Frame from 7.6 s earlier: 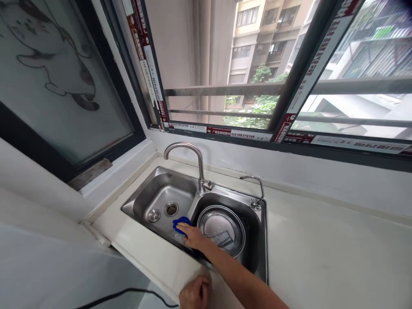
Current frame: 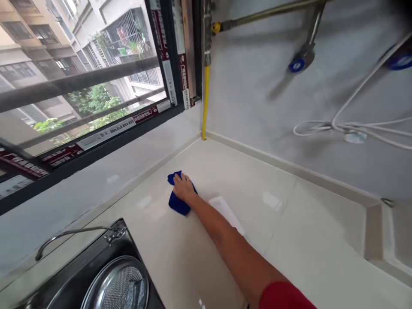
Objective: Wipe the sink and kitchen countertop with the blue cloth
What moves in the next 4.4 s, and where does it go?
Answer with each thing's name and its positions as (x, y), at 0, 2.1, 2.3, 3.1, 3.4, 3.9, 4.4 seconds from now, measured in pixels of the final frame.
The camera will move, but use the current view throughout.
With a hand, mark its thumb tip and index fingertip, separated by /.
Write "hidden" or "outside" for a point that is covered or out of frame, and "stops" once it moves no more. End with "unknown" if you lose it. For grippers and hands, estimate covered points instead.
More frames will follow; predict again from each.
blue cloth: (180, 194) hidden outside hidden outside outside outside

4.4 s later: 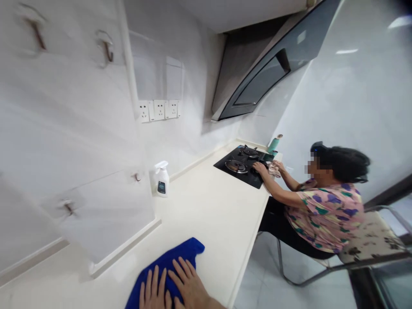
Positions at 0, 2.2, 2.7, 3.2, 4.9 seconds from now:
blue cloth: (165, 275) (235, 241) (236, 212) (186, 227) (167, 217)
right hand: (174, 305)/(168, 272) (249, 248)/(243, 231) (231, 211)/(233, 203) (183, 237)/(182, 220) (164, 214)/(151, 209)

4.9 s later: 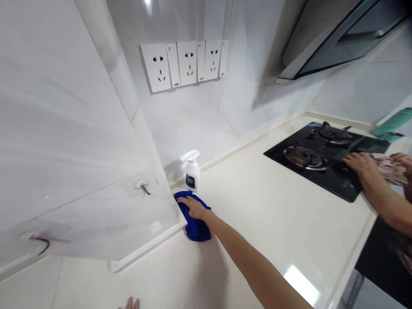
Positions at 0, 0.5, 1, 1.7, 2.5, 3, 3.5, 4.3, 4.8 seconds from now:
blue cloth: (194, 215) (190, 208) (207, 259) outside (240, 307) outside outside outside outside
right hand: (190, 211)/(176, 202) (185, 204)/(174, 196) (211, 261)/(195, 244) outside (232, 308)/(231, 279) outside outside/(281, 308) outside outside

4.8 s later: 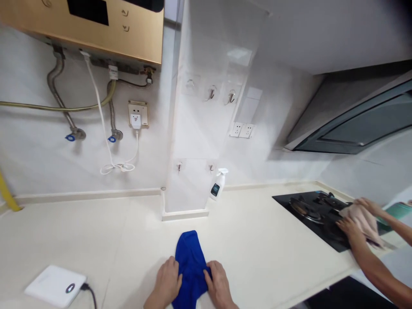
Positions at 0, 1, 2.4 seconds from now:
blue cloth: (191, 268) (189, 249) (180, 255)
left hand: (181, 274)/(180, 268) (166, 231)/(164, 224) (156, 248)/(156, 240)
right hand: (207, 269)/(205, 267) (220, 243)/(216, 236) (226, 251)/(223, 245)

